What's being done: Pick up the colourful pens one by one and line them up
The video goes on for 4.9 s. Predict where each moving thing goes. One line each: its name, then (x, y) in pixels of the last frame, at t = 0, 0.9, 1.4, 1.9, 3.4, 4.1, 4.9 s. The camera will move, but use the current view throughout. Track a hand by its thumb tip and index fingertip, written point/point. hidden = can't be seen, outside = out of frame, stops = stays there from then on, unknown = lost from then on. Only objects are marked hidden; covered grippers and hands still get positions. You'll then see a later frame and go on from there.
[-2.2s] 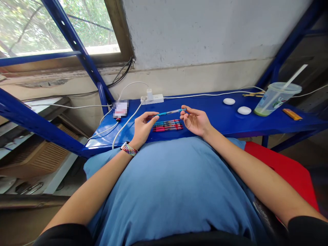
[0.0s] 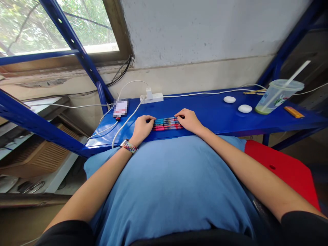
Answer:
pink pen with dark refill: (168, 128) (168, 128) (168, 128) (166, 132) (166, 116) (167, 113) (167, 112)
left hand: (153, 120)/(157, 121) (152, 110)/(159, 112) (153, 113)/(158, 116) (154, 114)/(159, 117) (157, 112)/(155, 123) (158, 113)/(157, 116) (153, 110)/(153, 118)
right hand: (179, 117)/(173, 118) (174, 115)/(168, 111) (174, 119)/(170, 118) (170, 132)/(168, 132) (175, 115)/(174, 114) (177, 112)/(177, 111) (180, 109)/(181, 110)

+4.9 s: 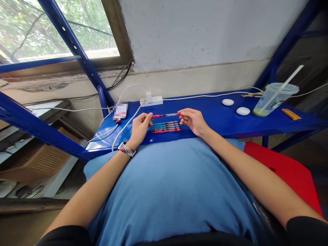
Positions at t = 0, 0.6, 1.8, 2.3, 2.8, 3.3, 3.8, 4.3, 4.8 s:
left hand: (152, 113)/(152, 121) (151, 114)/(152, 115) (159, 118)/(158, 117) (160, 120)/(156, 112) (155, 114)/(157, 119) (159, 118)/(159, 118) stops
right hand: (179, 112)/(180, 113) (186, 108)/(188, 109) (179, 110)/(181, 113) (179, 110)/(180, 113) (179, 110)/(180, 113) (178, 111)/(180, 112) (178, 110)/(180, 113) (181, 110)/(177, 110) (183, 112)/(178, 109)

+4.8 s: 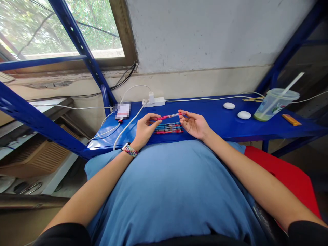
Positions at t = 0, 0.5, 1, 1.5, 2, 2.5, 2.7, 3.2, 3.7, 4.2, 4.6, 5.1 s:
pink pen with dark refill: (171, 116) (172, 115) (171, 116) (171, 115) (171, 115) (170, 114) (168, 116) (167, 121) stops
left hand: (163, 120)/(161, 118) (162, 120)/(161, 118) (161, 119)/(160, 116) (162, 119)/(160, 117) (162, 120)/(160, 118) (160, 118)/(158, 116) (159, 118)/(157, 115) (157, 121)/(158, 121) (156, 123)/(159, 123) (155, 122)/(159, 122) (156, 115)/(160, 114) unknown
right hand: (185, 114)/(180, 110) (187, 112)/(181, 109) (185, 115)/(182, 111) (186, 113)/(183, 110) (186, 112)/(184, 109) (185, 111)/(180, 110) (180, 114)/(178, 113) (179, 120)/(174, 120) (178, 123)/(173, 122) (177, 123)/(172, 121) (176, 117)/(172, 113) (176, 120)/(171, 117)

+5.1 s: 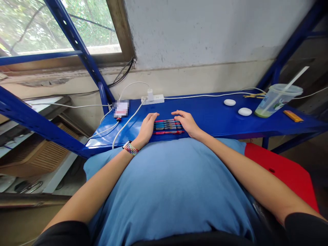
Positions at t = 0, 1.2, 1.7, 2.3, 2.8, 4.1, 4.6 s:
pink pen with red refill: (168, 133) (168, 117) (167, 117) (167, 116) (167, 114) (169, 112) (169, 112)
right hand: (175, 118)/(170, 114) (176, 116)/(175, 114) (174, 118)/(174, 115) (176, 116)/(175, 113) (177, 114)/(177, 112) (186, 106)/(188, 110) (185, 106)/(187, 110)

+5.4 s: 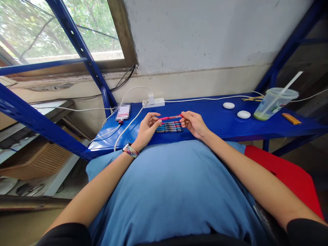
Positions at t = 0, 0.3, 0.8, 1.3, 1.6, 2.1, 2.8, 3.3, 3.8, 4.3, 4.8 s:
right hand: (180, 112)/(183, 118) (180, 113)/(183, 118) (180, 113)/(182, 117) (179, 115)/(180, 117) (183, 113)/(177, 112) (185, 114)/(178, 110) (186, 114)/(179, 109) (185, 114)/(179, 109) (185, 114)/(180, 107) stops

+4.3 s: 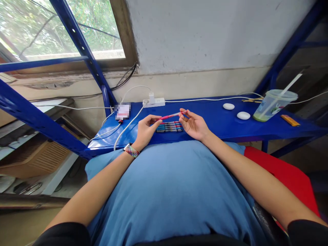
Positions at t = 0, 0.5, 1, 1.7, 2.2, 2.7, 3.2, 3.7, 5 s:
pink pen with red refill: (172, 115) (172, 114) (169, 115) (167, 120) stops
left hand: (163, 120)/(162, 118) (163, 120)/(161, 118) (160, 118)/(160, 117) (156, 121)/(159, 120) (156, 121)/(159, 121) (156, 118)/(159, 119) (156, 117)/(158, 120) (155, 118)/(157, 118) (159, 123)/(161, 122)
right hand: (186, 111)/(181, 108) (184, 114)/(181, 107) (180, 114)/(179, 112) (179, 120)/(173, 120) (179, 121)/(173, 120) (180, 116)/(174, 115) (183, 115)/(177, 115) (182, 115)/(178, 114) (175, 125)/(171, 122)

